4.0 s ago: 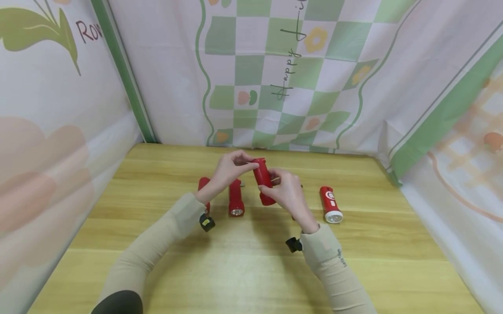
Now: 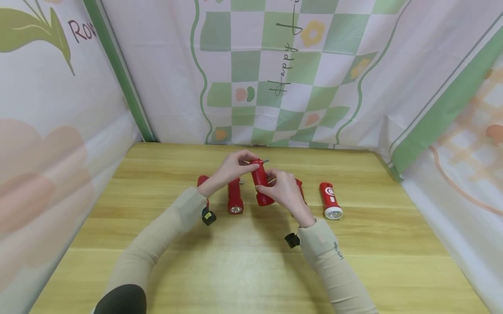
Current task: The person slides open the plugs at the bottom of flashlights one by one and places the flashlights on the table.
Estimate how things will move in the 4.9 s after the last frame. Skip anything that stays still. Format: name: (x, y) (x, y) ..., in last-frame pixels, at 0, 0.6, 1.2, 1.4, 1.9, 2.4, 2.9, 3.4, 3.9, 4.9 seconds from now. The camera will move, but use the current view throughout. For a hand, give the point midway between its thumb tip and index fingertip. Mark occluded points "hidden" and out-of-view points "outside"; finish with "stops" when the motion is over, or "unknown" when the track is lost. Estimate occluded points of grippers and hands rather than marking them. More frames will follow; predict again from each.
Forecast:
red flashlight: (261, 181) (261, 182) (262, 184) (261, 184) (263, 188) (264, 190) (264, 192) stops
left hand: (269, 163) (271, 163) (272, 165) (272, 166) (274, 169) (276, 173) (276, 174) (276, 175) stops

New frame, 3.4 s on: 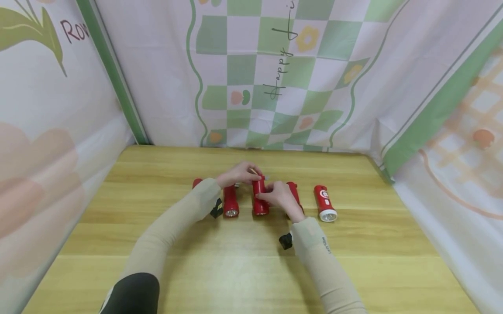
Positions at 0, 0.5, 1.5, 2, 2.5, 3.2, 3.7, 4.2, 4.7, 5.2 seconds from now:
right hand: (270, 195) (270, 195) (272, 195) (272, 196) (273, 195) (282, 186) (293, 184) (301, 184) (306, 188) (307, 194)

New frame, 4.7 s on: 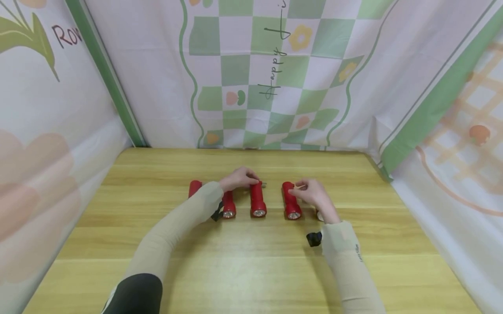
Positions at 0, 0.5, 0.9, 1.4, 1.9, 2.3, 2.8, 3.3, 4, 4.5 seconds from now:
red flashlight: (291, 201) (291, 201) (291, 201) (290, 199) (290, 200) (290, 199) (290, 198) (290, 196) (288, 190) (287, 186)
left hand: (269, 182) (269, 181) (269, 181) (269, 182) (270, 181) (270, 181) (270, 180) (268, 176) (270, 166) (276, 159)
right hand: (302, 188) (304, 193) (303, 196) (301, 197) (301, 198) (300, 199) (300, 196) (301, 193) (299, 188) (298, 183)

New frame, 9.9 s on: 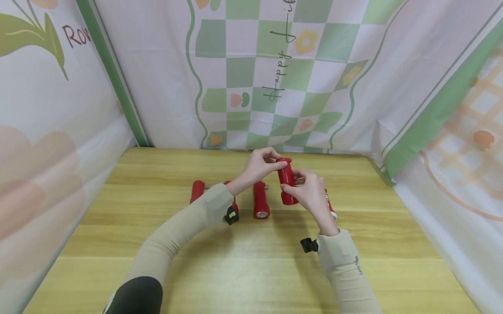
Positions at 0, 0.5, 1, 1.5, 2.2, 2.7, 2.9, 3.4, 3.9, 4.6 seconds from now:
red flashlight: (287, 181) (285, 181) (286, 182) (286, 182) (286, 185) (286, 188) (285, 189) (287, 192) (288, 195) (288, 198)
left hand: (295, 162) (293, 162) (295, 163) (297, 163) (296, 165) (297, 169) (297, 170) (297, 174) (300, 178) (300, 181)
right hand: (296, 178) (295, 178) (295, 179) (296, 180) (295, 183) (296, 185) (296, 186) (297, 189) (298, 192) (299, 195)

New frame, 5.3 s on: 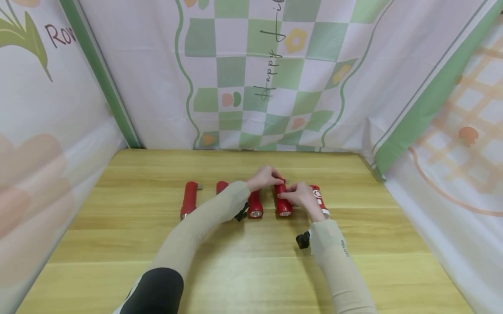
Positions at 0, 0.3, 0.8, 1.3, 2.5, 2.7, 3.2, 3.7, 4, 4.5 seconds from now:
right hand: (293, 196) (293, 197) (293, 197) (293, 198) (313, 185) (319, 185) (330, 190) (330, 196) (329, 197) (327, 199)

